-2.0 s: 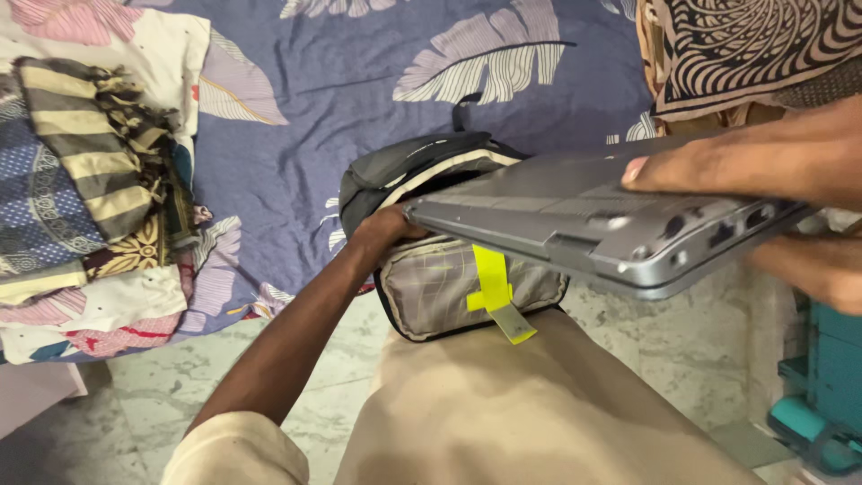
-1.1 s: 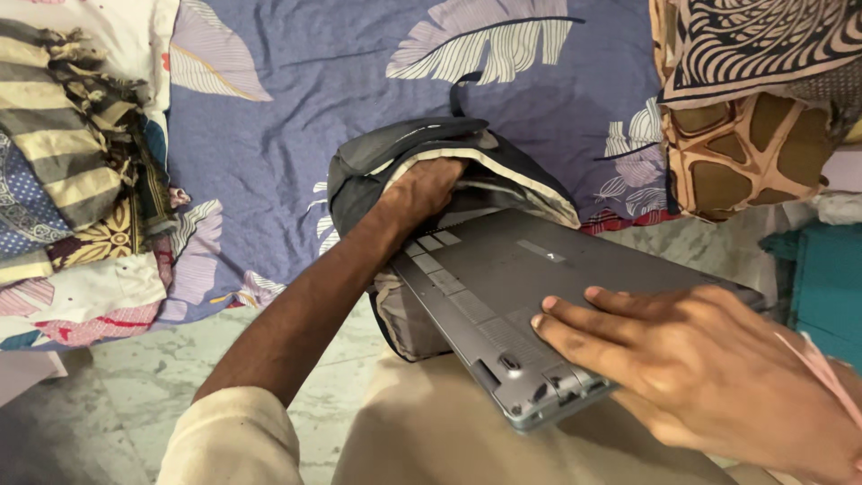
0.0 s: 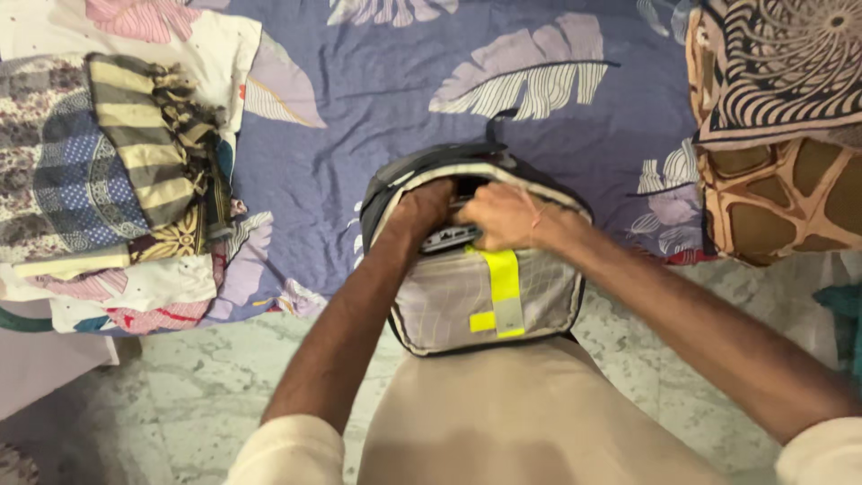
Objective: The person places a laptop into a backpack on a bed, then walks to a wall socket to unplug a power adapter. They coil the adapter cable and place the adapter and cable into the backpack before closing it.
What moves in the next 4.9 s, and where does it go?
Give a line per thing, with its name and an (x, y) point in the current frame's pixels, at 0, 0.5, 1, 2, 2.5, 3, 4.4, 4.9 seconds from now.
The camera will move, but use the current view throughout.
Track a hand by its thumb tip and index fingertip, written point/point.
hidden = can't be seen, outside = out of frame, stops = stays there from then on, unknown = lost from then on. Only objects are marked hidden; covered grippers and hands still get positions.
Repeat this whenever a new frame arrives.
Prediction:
grey laptop: (455, 234) (438, 245) (463, 245) (465, 232) (465, 232) hidden hidden hidden
black backpack with grey lining: (478, 253) (472, 251) (473, 251) (479, 243) (466, 213) (438, 152) (418, 225) (418, 225)
left hand: (454, 195)/(456, 183) (439, 202)/(441, 189) (450, 232)/(443, 224) (436, 215)/(421, 200) (409, 194)/(391, 180) (418, 205)/(414, 204) (20, 322)/(49, 293) outside
right hand: (482, 243)/(466, 225) (454, 251)/(450, 239) (476, 253)/(467, 225) (514, 211)/(525, 180) (515, 160)/(529, 147) (501, 188)/(501, 176) (161, 263)/(169, 260) outside

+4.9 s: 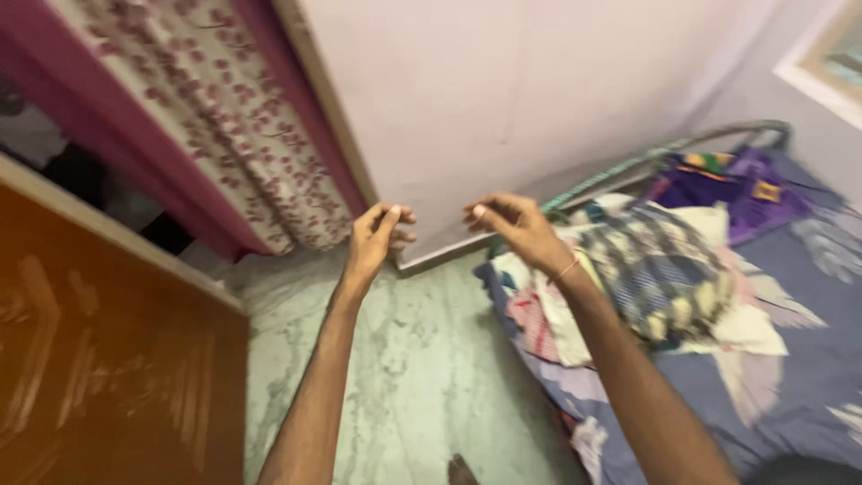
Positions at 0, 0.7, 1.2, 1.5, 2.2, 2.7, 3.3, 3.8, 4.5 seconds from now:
pink and cream floral curtain: (202, 121) (202, 121) (173, 69) (132, 172) hidden hidden hidden hidden hidden
left hand: (394, 205)/(406, 208) (258, 42)/(270, 43) (215, 27)/(216, 22) (138, 25)/(133, 15) outside outside outside outside outside
right hand: (478, 208)/(468, 207) (247, 19)/(251, 2) outside outside outside outside outside outside outside

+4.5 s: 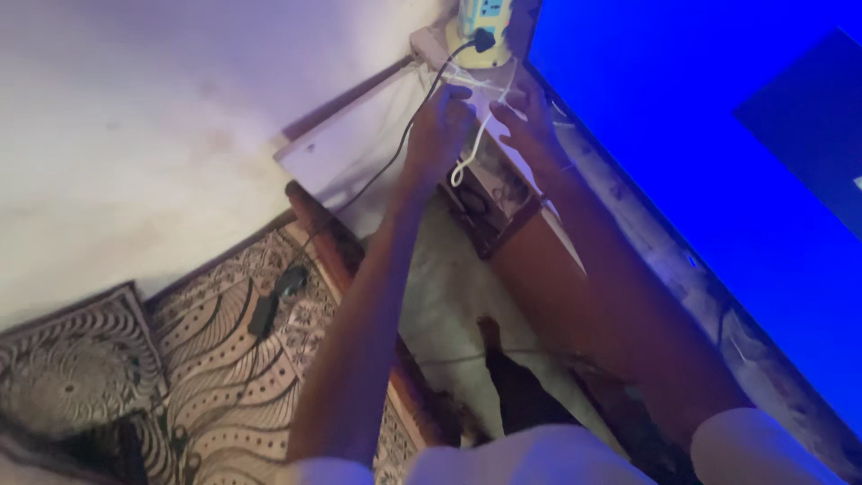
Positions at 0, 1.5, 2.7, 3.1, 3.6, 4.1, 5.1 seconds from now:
black power adapter with cable: (265, 315) (318, 171) (317, 170) (299, 203) (287, 215) (274, 226) (170, 346)
thin white cable: (474, 141) (474, 141) (474, 141) (474, 141) (464, 141) (465, 130) (453, 131)
left hand: (468, 114)/(465, 98) outside outside (439, 88)/(440, 89) (415, 83)/(421, 98) (384, 97)/(393, 111) (70, 288)/(106, 282)
right hand: (496, 111)/(519, 86) (485, 19)/(485, 38) (488, 31)/(493, 40) (478, 33)/(486, 45) (434, 80)/(450, 52) (465, 33)/(469, 37) (163, 326)/(158, 323)

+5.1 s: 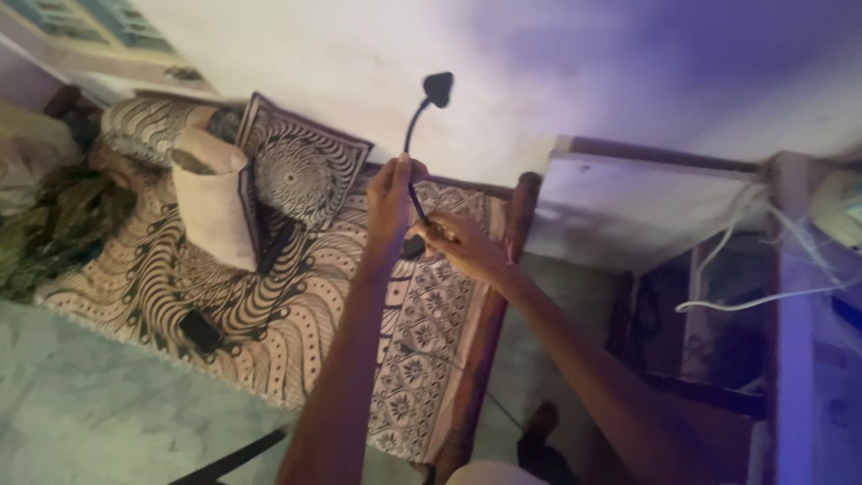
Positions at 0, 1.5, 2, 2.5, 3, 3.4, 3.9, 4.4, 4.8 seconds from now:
black power adapter with cable: (412, 247) (269, 249) (292, 278) (302, 281) (297, 283) (293, 284) (256, 276) (259, 310) (302, 317)
left hand: (404, 156)/(421, 169) (177, 105)/(216, 132) (303, 196)/(310, 226) (318, 202)/(331, 213) (335, 221)/(339, 224) (323, 221)/(342, 234) (329, 316)/(331, 274) (342, 337)/(337, 320) (349, 325)/(352, 322)
right hand: (422, 230)/(416, 221) (326, 261)/(332, 270) (313, 258)/(316, 271) (313, 258)/(316, 267) (328, 259)/(325, 252) (329, 238)/(331, 235) (307, 223)/(292, 241) (204, 236)/(176, 260) (474, 397)/(475, 402)

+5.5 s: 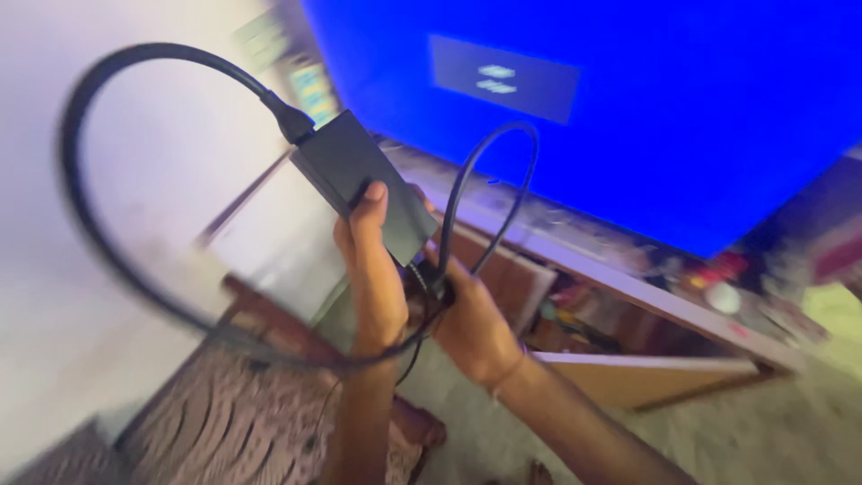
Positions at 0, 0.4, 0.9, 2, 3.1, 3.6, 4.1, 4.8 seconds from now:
black power adapter with cable: (364, 186) outside outside outside outside outside outside outside
left hand: (371, 194)/(397, 190) outside outside outside outside outside outside outside
right hand: (448, 260)/(419, 261) outside outside outside outside outside outside outside

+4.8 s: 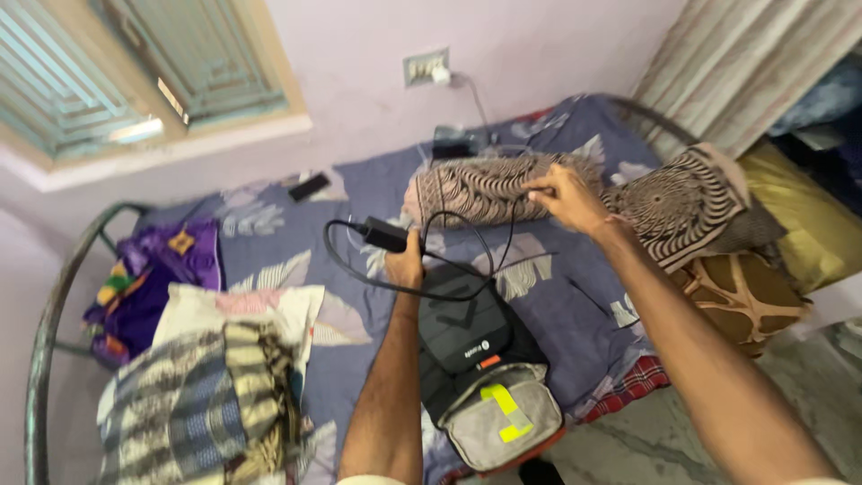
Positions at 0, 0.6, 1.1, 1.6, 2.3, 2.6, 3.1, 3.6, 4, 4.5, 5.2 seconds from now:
black power adapter with cable: (388, 236) (421, 305) (428, 309) (419, 313) (439, 317) (442, 313) (439, 306) (443, 302) (443, 325) (438, 339) (444, 322)
left hand: (414, 230)/(416, 246) (441, 296)/(435, 326) (448, 314)/(442, 338) (436, 312)/(434, 336) (447, 330)/(449, 335) (436, 316)/(445, 316) (463, 320)/(456, 324) (405, 194)/(408, 215) (419, 195)/(426, 205) (444, 248)/(436, 255) (440, 213)/(430, 233)
right hand: (529, 201)/(525, 190) (495, 273)/(483, 258) (484, 298)/(486, 272) (458, 355)/(451, 332) (479, 330)/(468, 317) (463, 336)/(462, 331) (466, 314)/(461, 310) (467, 270)/(471, 275) (446, 284)/(449, 279) (457, 275)/(461, 268) (452, 287)/(452, 291)

